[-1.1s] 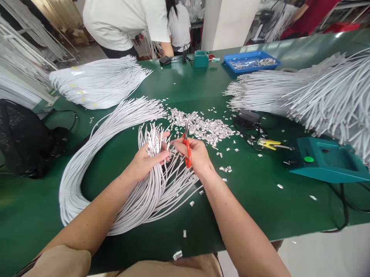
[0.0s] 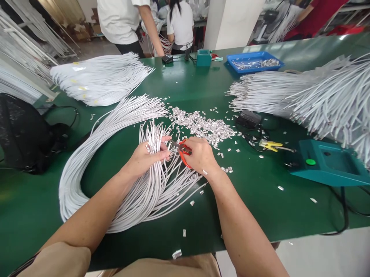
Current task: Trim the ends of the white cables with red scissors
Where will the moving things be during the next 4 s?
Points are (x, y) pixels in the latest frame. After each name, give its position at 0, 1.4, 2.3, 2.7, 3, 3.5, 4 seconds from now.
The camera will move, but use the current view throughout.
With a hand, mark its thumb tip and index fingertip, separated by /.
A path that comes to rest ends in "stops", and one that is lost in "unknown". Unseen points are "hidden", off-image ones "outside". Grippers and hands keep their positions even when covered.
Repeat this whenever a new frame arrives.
red scissors: (183, 150) (180, 153) (181, 154) (190, 148) (186, 149) (188, 148) (206, 138)
right hand: (184, 150)/(188, 155) (174, 151)/(184, 159) (174, 152)/(187, 159) (174, 147)/(171, 147) (172, 145)/(177, 149) (177, 137)/(177, 142) (198, 132)/(197, 136)

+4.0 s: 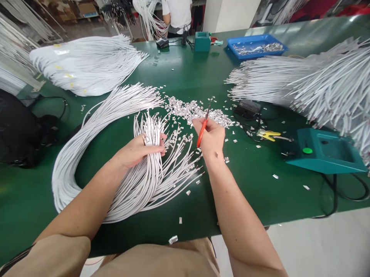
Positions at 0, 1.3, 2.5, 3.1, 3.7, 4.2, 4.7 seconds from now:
red scissors: (203, 128) (182, 139) (195, 136) (199, 155) (190, 173) (162, 186) (168, 235)
curved bundle of white cables: (145, 178) (145, 179) (142, 181) (134, 197) (133, 204) (117, 196) (128, 192)
left hand: (164, 147)/(165, 139) (170, 140)/(171, 133) (166, 136)/(165, 134) (166, 148)/(162, 141) (154, 154)/(149, 148) (98, 143)/(89, 151) unknown
right hand: (195, 121)/(194, 125) (186, 138)/(187, 144) (190, 133)/(196, 139) (205, 155)/(205, 154) (178, 173)/(180, 172) (160, 188)/(164, 187) (173, 227)/(175, 235)

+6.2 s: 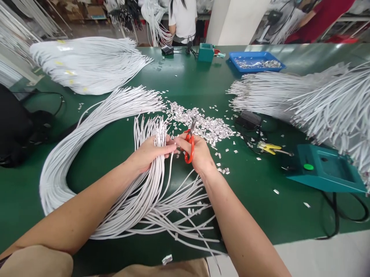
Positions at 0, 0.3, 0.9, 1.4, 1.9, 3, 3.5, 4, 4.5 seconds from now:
red scissors: (190, 142) (184, 149) (181, 149) (186, 148) (191, 143) (187, 146) (193, 142) (181, 148) (180, 150)
left hand: (178, 147)/(171, 143) (175, 143)/(169, 138) (172, 143)/(165, 141) (172, 141)/(165, 140) (177, 145)/(169, 141) (173, 151)/(172, 142) (178, 152)/(170, 148) (172, 146)/(161, 145) (171, 146)/(165, 142)
right hand: (175, 138)/(177, 141) (176, 146)/(185, 151) (177, 148)/(183, 154) (180, 145)/(181, 149) (176, 142)/(177, 141) (179, 138)/(179, 140) (177, 137)/(179, 139) (179, 147)/(184, 152) (180, 149)/(182, 154)

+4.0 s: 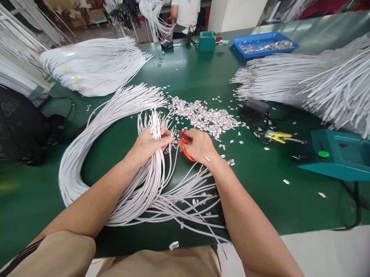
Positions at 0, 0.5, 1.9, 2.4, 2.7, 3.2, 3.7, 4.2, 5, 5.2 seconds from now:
red scissors: (184, 142) (183, 144) (189, 138) (192, 136) (192, 137) (200, 131) (194, 133) (187, 139) (183, 144) (182, 144)
left hand: (174, 139)/(163, 138) (173, 139)/(167, 136) (178, 142)/(169, 139) (178, 143)/(169, 139) (177, 143)/(169, 139) (177, 143)/(171, 139) (181, 150)/(176, 141) (176, 139)/(165, 137) stops
right hand: (182, 140)/(186, 145) (183, 142)/(185, 147) (176, 139)/(177, 139) (178, 135)/(176, 134) (178, 136)/(176, 134) (187, 123)/(190, 132) (180, 128)/(180, 129) (178, 137)/(183, 141) (182, 144)/(188, 149) (181, 145)/(187, 150)

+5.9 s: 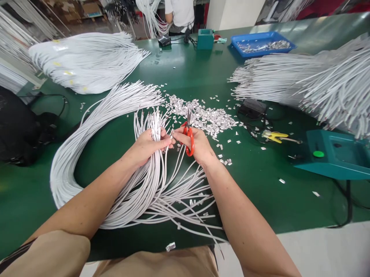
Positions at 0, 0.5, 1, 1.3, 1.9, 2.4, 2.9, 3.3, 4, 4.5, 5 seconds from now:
red scissors: (188, 135) (190, 135) (180, 142) (181, 141) (185, 139) (185, 136) (188, 141) (184, 140) (184, 141) (186, 136) (194, 133)
left hand: (174, 140)/(163, 137) (171, 140)/(163, 132) (171, 139)/(171, 129) (170, 140)/(170, 131) (171, 141)/(170, 132) (175, 142)/(172, 127) (173, 142)/(174, 128) (172, 142)/(174, 129) (173, 140)/(173, 131) stops
right hand: (173, 134)/(174, 134) (178, 129)/(182, 138) (181, 140)/(183, 142) (184, 139)/(186, 143) (181, 136)/(186, 144) (171, 133)/(172, 136) (180, 137)/(181, 140) (186, 138)/(188, 144) (181, 138)/(187, 146) (174, 131)/(176, 138) (180, 126)/(178, 130)

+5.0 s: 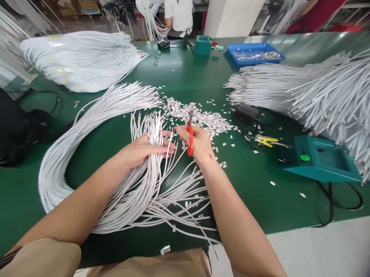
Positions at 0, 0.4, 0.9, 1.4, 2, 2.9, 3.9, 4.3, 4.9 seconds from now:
red scissors: (191, 135) (187, 135) (178, 144) (176, 145) (177, 146) (182, 140) (194, 134) (173, 152) (175, 147)
curved bundle of white cables: (145, 185) (144, 184) (143, 183) (143, 184) (143, 182) (144, 183) (144, 183) (144, 184) (137, 188)
left hand: (171, 148)/(171, 135) (172, 142)/(169, 136) (170, 141)/(166, 136) (169, 139)/(164, 138) (168, 139)/(164, 139) (172, 142)/(169, 143) (168, 142)/(168, 137) (165, 141)/(169, 138) (156, 139)/(155, 139)
right hand: (177, 128)/(176, 132) (172, 130)/(173, 134) (173, 141)/(181, 148) (175, 142)/(179, 150) (175, 144)/(182, 152) (170, 137)/(170, 137) (182, 126)/(181, 131) (162, 150)/(165, 153) (161, 148)/(162, 149)

